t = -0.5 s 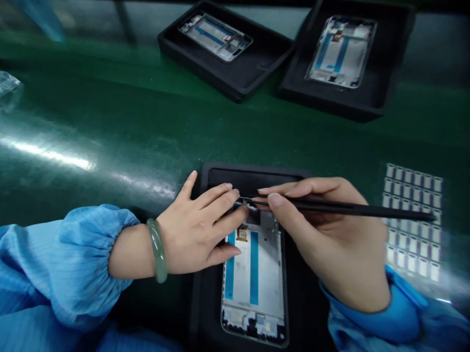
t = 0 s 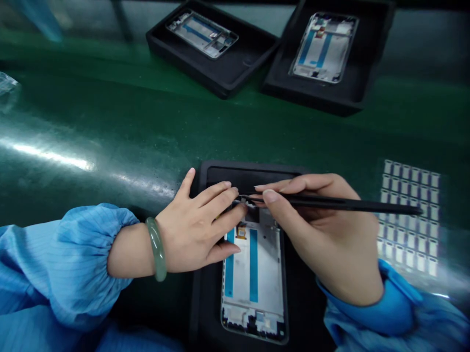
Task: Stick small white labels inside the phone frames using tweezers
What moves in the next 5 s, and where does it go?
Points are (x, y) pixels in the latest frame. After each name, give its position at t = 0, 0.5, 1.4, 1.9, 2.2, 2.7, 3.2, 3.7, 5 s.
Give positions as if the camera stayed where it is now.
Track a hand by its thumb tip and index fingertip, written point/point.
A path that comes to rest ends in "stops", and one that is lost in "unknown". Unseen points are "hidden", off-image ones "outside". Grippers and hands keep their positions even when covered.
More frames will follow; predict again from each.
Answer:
black tweezers: (334, 203) (331, 202) (336, 209) (328, 214) (323, 212) (326, 206) (322, 193) (329, 193) outside
black tray with phone frame: (328, 52) (328, 52) (328, 52) (328, 52) (328, 52) (328, 52) (328, 52) (328, 52) (199, 37)
left hand: (241, 244)/(247, 208) (241, 245)/(248, 206) (240, 242)/(246, 204) (241, 244)/(247, 204) (243, 244)/(248, 203) (243, 244)/(248, 204) (241, 243)/(248, 204) (240, 242)/(246, 205) (182, 81)/(188, 83)
right hand: (264, 191)/(282, 190) (261, 192)/(278, 189) (261, 194)/(277, 191) (258, 196)/(271, 193) (256, 195)/(268, 192) (258, 193)/(278, 191) (253, 188)/(268, 185) (258, 188)/(272, 185) outside

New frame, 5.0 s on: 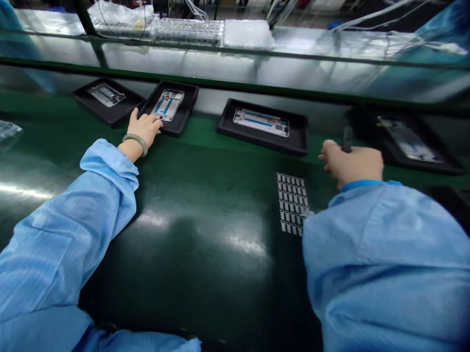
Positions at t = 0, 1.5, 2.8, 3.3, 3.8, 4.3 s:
black tweezers: (347, 140) (339, 261) (363, 266) (355, 272) (346, 283) (462, 293)
black tray with phone frame: (170, 107) (202, 207) stops
clear sheet of white labels: (293, 203) (306, 222) (316, 245) (320, 249) (324, 249) (306, 222)
left hand: (160, 129)/(165, 130) (303, 247)/(287, 239) (323, 246)/(291, 250) (322, 288)/(314, 256) (329, 285)/(290, 263) (302, 271)/(301, 231)
right hand: (319, 135)/(321, 149) (317, 254)/(307, 247) (323, 255)/(317, 255) (317, 260)/(311, 261) (313, 269)/(304, 273) (420, 270)/(384, 257)

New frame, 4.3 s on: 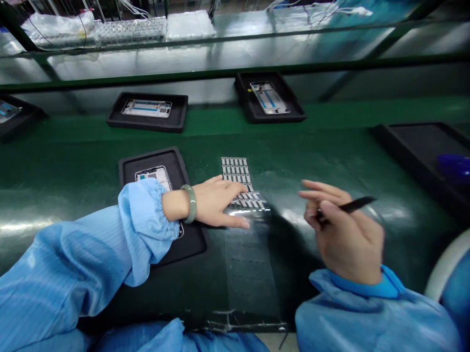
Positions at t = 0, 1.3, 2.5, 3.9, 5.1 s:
black tweezers: (347, 207) (296, 193) (303, 198) (293, 196) (211, 173)
black tray with phone frame: (158, 195) (158, 195) (158, 195) (158, 195) (175, 211)
clear sheet of white labels: (241, 184) (236, 178) (238, 179) (235, 177) (213, 166)
small white label: hidden hidden hidden (261, 205) (184, 179)
left hand: (248, 227)/(248, 194) (246, 223)/(260, 205) (250, 212)/(245, 200) (251, 208)/(256, 192) (174, 291)/(189, 240)
right hand: (320, 198)/(302, 197) (271, 183)/(276, 192) (280, 182)/(283, 193) (278, 186)/(276, 192) (195, 168)/(208, 170)

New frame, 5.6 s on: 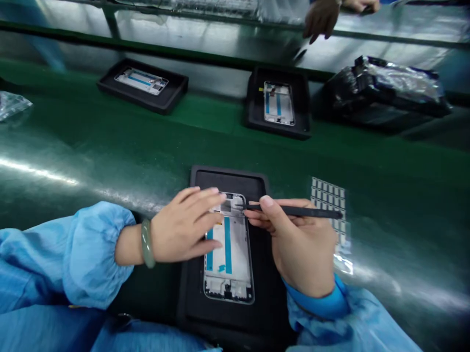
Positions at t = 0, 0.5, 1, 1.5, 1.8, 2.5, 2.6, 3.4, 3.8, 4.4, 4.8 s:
black tweezers: (294, 210) (282, 208) (278, 212) (279, 213) (279, 214) (280, 213) (281, 214) (281, 213) (280, 204) (282, 207) (286, 211)
small white label: (236, 203) (226, 204) (223, 207) (224, 206) (224, 206) (225, 205) (225, 205) (223, 205) (224, 204) hidden hidden
right hand: (260, 196)/(268, 203) (246, 197)/(259, 206) (240, 199)/(253, 208) (241, 200)/(252, 209) (240, 200)/(252, 210) (242, 199)/(253, 209) (241, 200)/(253, 209) (242, 199)/(254, 208) (242, 195)/(255, 195) (242, 199)/(255, 200) (242, 202)/(254, 201)

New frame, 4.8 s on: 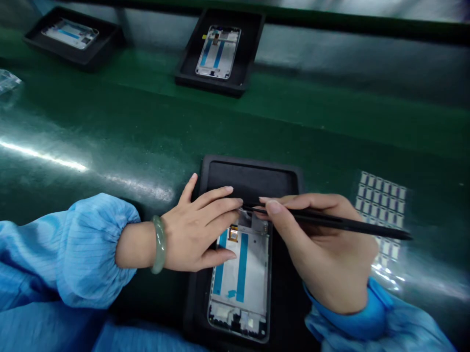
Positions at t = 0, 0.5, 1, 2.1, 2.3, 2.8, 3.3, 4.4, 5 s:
black tweezers: (327, 221) (325, 224) (318, 220) (311, 226) (331, 233) (317, 218) (310, 215) (313, 213) (307, 210)
left hand: (237, 253)/(240, 215) (236, 252)/(240, 215) (235, 252)/(239, 215) (235, 248)/(241, 209) (233, 245)/(241, 208) (234, 247)/(241, 209) (234, 247)/(242, 209) (234, 247)/(241, 211) (216, 174)/(215, 158)
right hand: (265, 203)/(281, 202) (263, 206)/(278, 206) (258, 204)/(273, 205) (252, 208)/(266, 207) (260, 208)/(282, 206) (260, 202)/(274, 201) (254, 199)/(266, 198) (256, 202)/(266, 197) (253, 200)/(262, 197)

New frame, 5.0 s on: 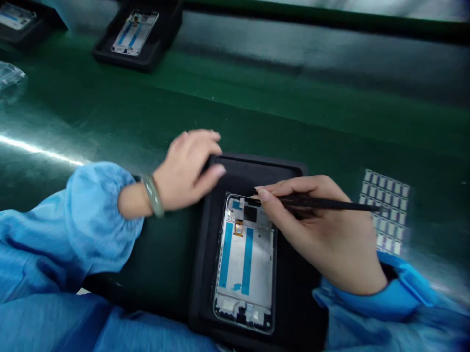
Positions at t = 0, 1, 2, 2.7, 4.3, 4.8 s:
black tweezers: (314, 202) (322, 207) (322, 205) (322, 203) (310, 172) hidden
black tray with yellow-tabbed phone frame: (137, 32) (124, 34) (134, 105) (134, 105) (134, 105) (137, 112)
left hand: (221, 167)/(220, 153) (142, 62)/(133, 57) (236, 235)/(228, 201) (236, 235)/(229, 202) (209, 183)/(217, 152) (106, 120)/(103, 119)
right hand: (259, 193)/(269, 190) (262, 198)/(275, 194) (262, 193)/(274, 194) (261, 192)/(275, 193) (295, 167)/(305, 166) unknown

